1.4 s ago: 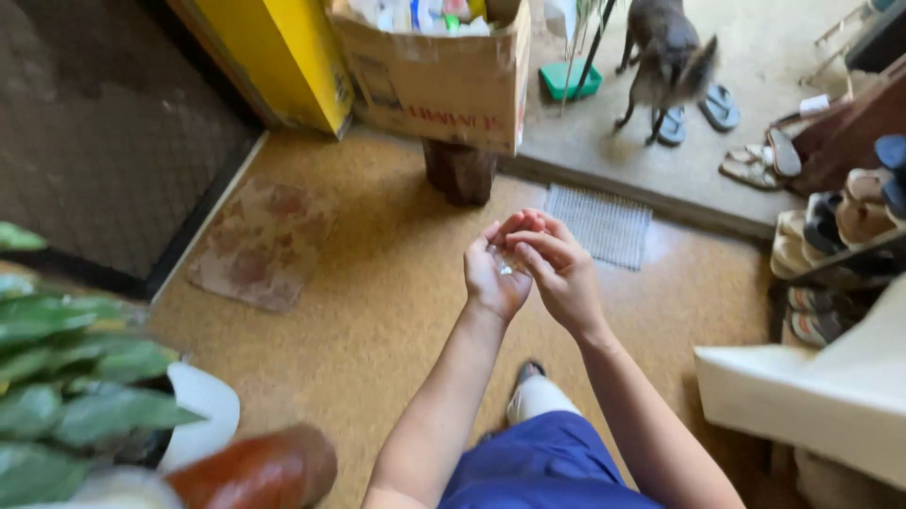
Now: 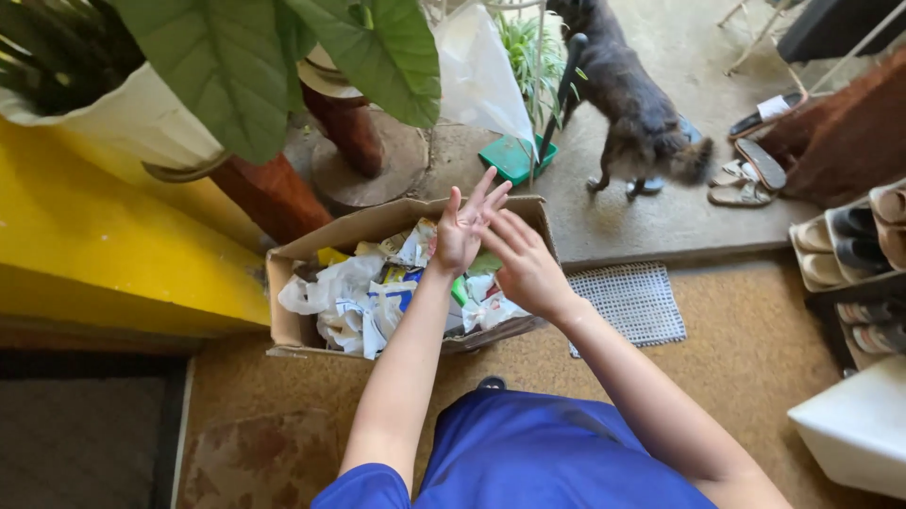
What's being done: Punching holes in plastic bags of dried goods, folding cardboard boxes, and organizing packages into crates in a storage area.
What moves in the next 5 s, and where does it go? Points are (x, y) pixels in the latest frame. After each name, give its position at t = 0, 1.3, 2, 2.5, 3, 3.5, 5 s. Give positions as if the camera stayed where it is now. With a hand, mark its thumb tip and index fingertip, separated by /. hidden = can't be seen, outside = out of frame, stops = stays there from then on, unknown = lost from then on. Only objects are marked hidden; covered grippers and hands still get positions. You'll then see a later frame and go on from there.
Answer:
left hand: (452, 187)/(492, 166) (671, 298)/(687, 295) outside outside unknown
right hand: (506, 264)/(473, 228) (710, 366)/(718, 309) outside outside unknown

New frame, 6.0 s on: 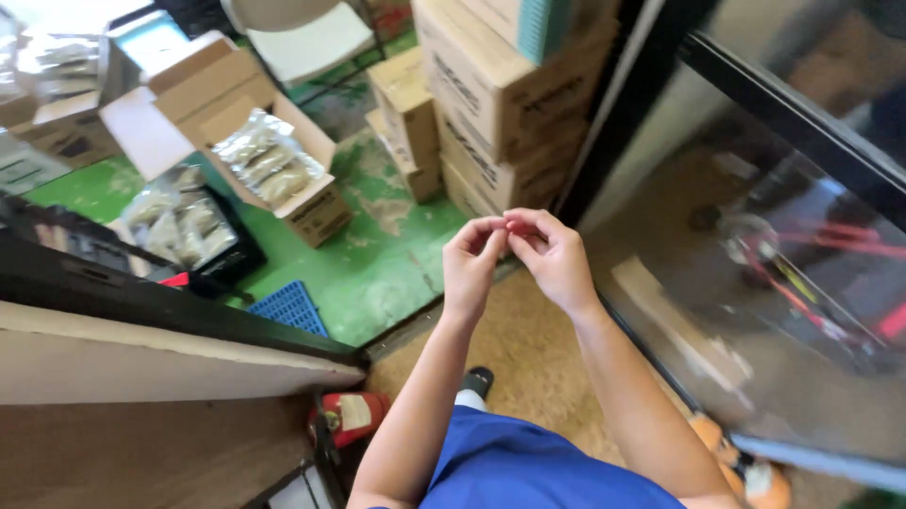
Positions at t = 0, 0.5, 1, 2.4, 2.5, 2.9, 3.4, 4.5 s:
left hand: (505, 229)/(508, 221) (368, 175)/(365, 167) (299, 137)/(293, 134) (183, 167)/(174, 172) (197, 175)/(189, 181) (244, 227)/(231, 231) (412, 389)/(404, 406) outside
right hand: (508, 238)/(504, 214) (366, 184)/(359, 165) (290, 127)/(285, 124) (157, 115)/(152, 116) (170, 121)/(167, 124) (219, 172)/(218, 174) (399, 346)/(404, 353) outside

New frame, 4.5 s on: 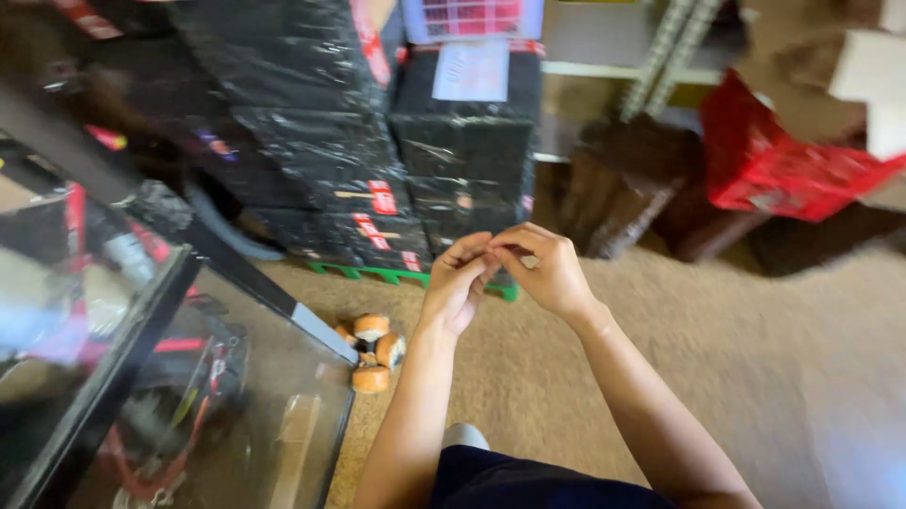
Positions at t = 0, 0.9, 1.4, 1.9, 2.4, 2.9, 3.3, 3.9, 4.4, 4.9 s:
left hand: (490, 261)/(487, 241) (361, 115)/(348, 101) (363, 107)/(345, 92) (339, 108)/(328, 104) (266, 203)/(261, 203) (237, 263)/(223, 267) (256, 241)/(242, 244) (331, 177)/(323, 168) (334, 186)/(333, 181) (315, 202)/(317, 201)
right hand: (494, 253)/(490, 245) (359, 104)/(348, 90) (364, 95)/(352, 81) (348, 112)/(333, 95) (282, 210)/(256, 189) (255, 261)/(228, 248) (260, 230)/(255, 225) (328, 170)/(324, 175) (340, 186)/(330, 183) (320, 194)/(313, 194)

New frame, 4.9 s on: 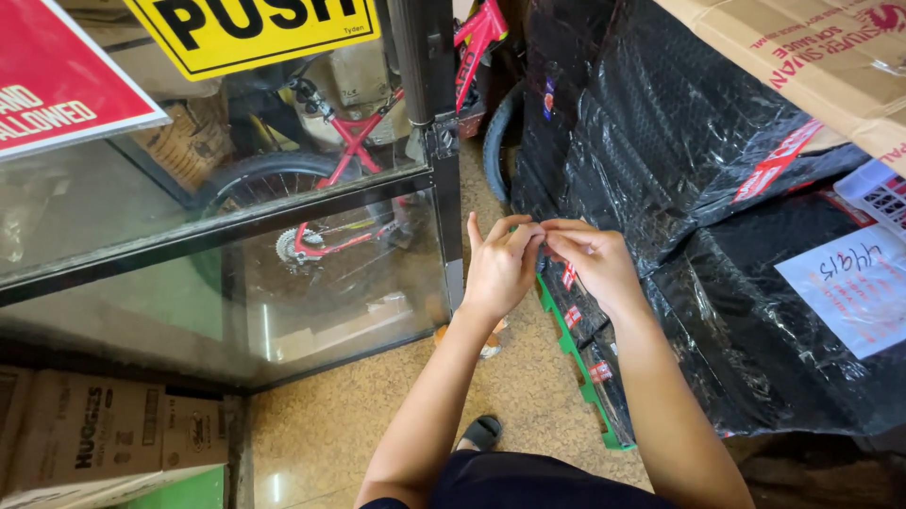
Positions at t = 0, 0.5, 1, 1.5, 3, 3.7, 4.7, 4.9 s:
left hand: (536, 238)/(539, 238) (550, 239)/(552, 239) (579, 186)/(574, 186) (563, 59)/(562, 64) outside outside outside outside
right hand: (546, 239)/(542, 232) (557, 234)/(551, 226) (580, 182)/(574, 170) (566, 60)/(560, 43) (517, 8)/(510, 6) outside outside outside

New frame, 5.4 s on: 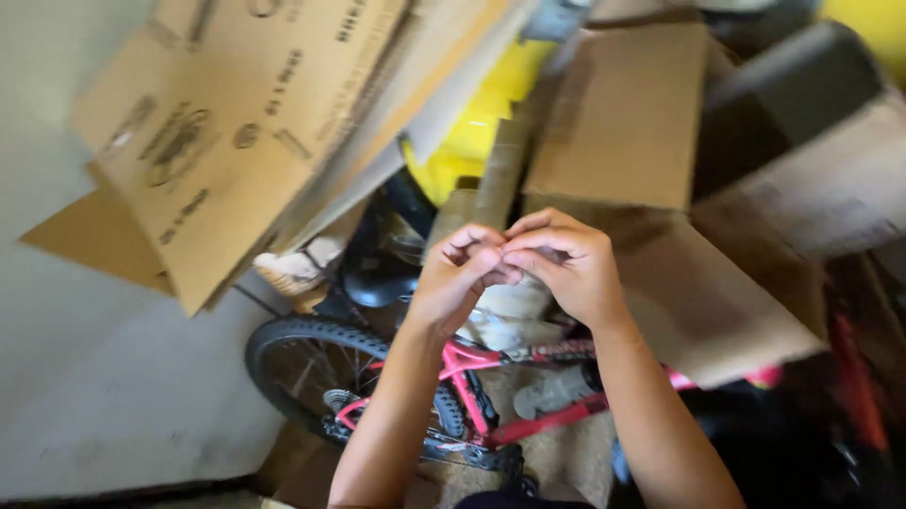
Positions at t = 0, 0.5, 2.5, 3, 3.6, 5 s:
large plain flattened cardboard box with tape: (411, 99) (411, 99) (678, 180) (672, 125) (663, 54) (772, 96)
left hand: (502, 249)/(502, 240) (456, 183)/(456, 174) (503, 140)/(472, 77) (427, 177)/(437, 155) (517, 186)/(503, 132) outside
right hand: (505, 253)/(508, 248) (440, 165)/(453, 174) unknown

